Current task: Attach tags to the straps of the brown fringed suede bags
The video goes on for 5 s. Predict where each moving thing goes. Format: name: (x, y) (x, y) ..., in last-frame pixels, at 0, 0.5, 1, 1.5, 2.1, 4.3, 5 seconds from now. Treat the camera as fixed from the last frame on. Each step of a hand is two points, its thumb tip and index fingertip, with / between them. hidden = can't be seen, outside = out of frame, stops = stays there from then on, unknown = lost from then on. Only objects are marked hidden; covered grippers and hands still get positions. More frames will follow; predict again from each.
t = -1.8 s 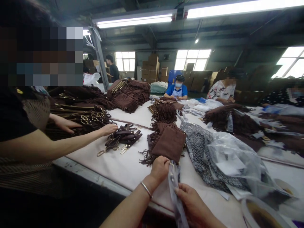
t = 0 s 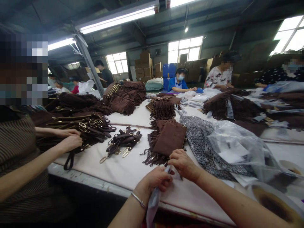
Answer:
brown wrist strap with gold clasp: (158, 189) (160, 191) (165, 190) (174, 175) (179, 195) (185, 194) (178, 182)
translucent plastic sleeve: (154, 199) (156, 203) (161, 205) (175, 167) (181, 212) (187, 201) (178, 185)
left hand: (174, 179)/(174, 174) (173, 171)/(173, 179) (174, 170)/(176, 178) (175, 182)/(174, 177) (178, 176)/(176, 179) (179, 167)/(178, 173) (176, 208)/(177, 221)
right hand: (171, 164)/(168, 166) (173, 165)/(170, 166) (173, 166)/(176, 179) (172, 165)/(177, 173) (174, 164)/(176, 167) (176, 163)/(177, 167) (176, 158)/(176, 161)

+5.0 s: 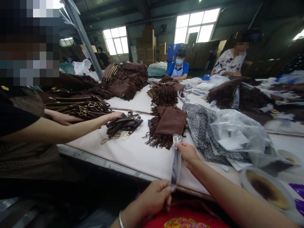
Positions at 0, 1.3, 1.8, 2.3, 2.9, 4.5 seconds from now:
brown fringed suede bag: (171, 123) (171, 128) (170, 128) stops
brown wrist strap with gold clasp: (176, 164) hidden (175, 162) (174, 163) (172, 171) (173, 162)
translucent plastic sleeve: (175, 167) hidden (175, 162) (172, 188) (170, 192) (174, 156)
right hand: (175, 143)/(175, 146) (180, 137)/(180, 143) (178, 151)/(176, 154) (179, 143)/(177, 150) (177, 157)/(172, 160) (235, 169)/(238, 177)

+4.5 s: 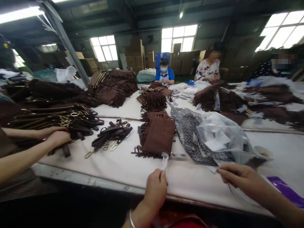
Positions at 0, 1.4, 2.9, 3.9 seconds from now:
brown wrist strap with gold clasp: (162, 171) (158, 177) (157, 176) (154, 181)
translucent plastic sleeve: (163, 165) (159, 170) (158, 170) (154, 181)
left hand: (163, 172)/(165, 181) (158, 177)/(161, 182) (156, 181)/(159, 186) (154, 186)/(158, 186)
right hand: (220, 172)/(224, 180) (165, 175)/(163, 179) (162, 168)/(162, 171) (153, 173)/(143, 174)

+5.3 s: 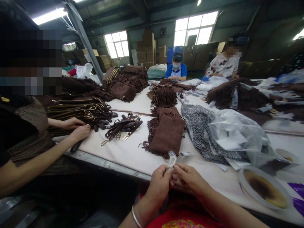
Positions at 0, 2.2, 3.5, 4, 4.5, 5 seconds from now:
brown fringed suede bag: hidden (170, 118) (165, 128) stops
brown wrist strap with gold clasp: hidden (149, 123) (149, 134) (166, 163) (165, 160) (167, 157)
left hand: (173, 169)/(174, 175) (156, 133)/(153, 126) (149, 143)/(147, 145) (167, 159)/(167, 161) (166, 159)/(168, 164) (169, 154)/(168, 156)
right hand: (175, 169)/(174, 174) (184, 150)/(182, 140) (175, 155)/(172, 147) (169, 167)/(165, 164) (171, 162)/(166, 157) (173, 158)/(167, 155)

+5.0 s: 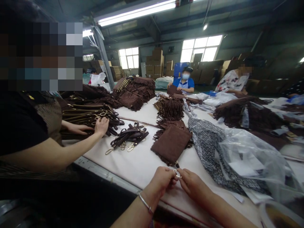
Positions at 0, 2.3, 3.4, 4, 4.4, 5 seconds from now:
brown wrist strap with gold clasp: (175, 176) (180, 162) (180, 186) (180, 187) (178, 192) (181, 191)
translucent plastic sleeve: hidden hidden hidden (221, 161) (222, 177) (216, 209)
left hand: (177, 172)/(176, 175) (177, 149)/(180, 152) (185, 173)/(182, 179) (187, 176)/(182, 180) (188, 180)/(185, 179) (195, 183)/(188, 184)
right hand: (182, 178)/(175, 174) (185, 164)/(180, 157) (234, 184)/(228, 186) (217, 166)/(215, 170) (221, 177)/(226, 183) (225, 180)/(226, 185)

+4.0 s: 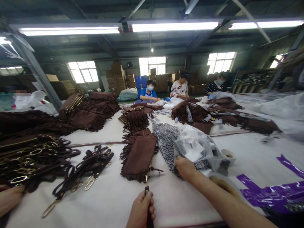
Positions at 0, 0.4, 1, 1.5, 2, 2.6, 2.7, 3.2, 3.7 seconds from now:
brown wrist strap with gold clasp: (148, 208) (146, 216) (149, 213) (149, 208) (150, 219) (150, 197) (152, 193) (155, 199) (164, 212)
translucent plastic sleeve: (180, 158) (181, 173) (179, 211) (178, 210) (173, 219) outside outside outside outside
large roll of clear tape: (223, 187) (223, 187) (223, 187) (213, 177) (215, 185) stops
left hand: (153, 190)/(151, 196) (153, 195)/(153, 195) (159, 194)/(155, 198) (157, 189)/(152, 195) (160, 196)/(158, 198) (154, 200)/(155, 198) (156, 196)/(157, 195) (161, 207)/(162, 207) (148, 173)/(151, 176)
right hand: (178, 164)/(178, 168) (180, 174)/(185, 178) (180, 177)/(183, 181) (211, 189)/(211, 186) (165, 189)/(170, 203) (167, 218)/(174, 224) (168, 219)/(173, 226) (165, 217)/(166, 221) (167, 218)/outside

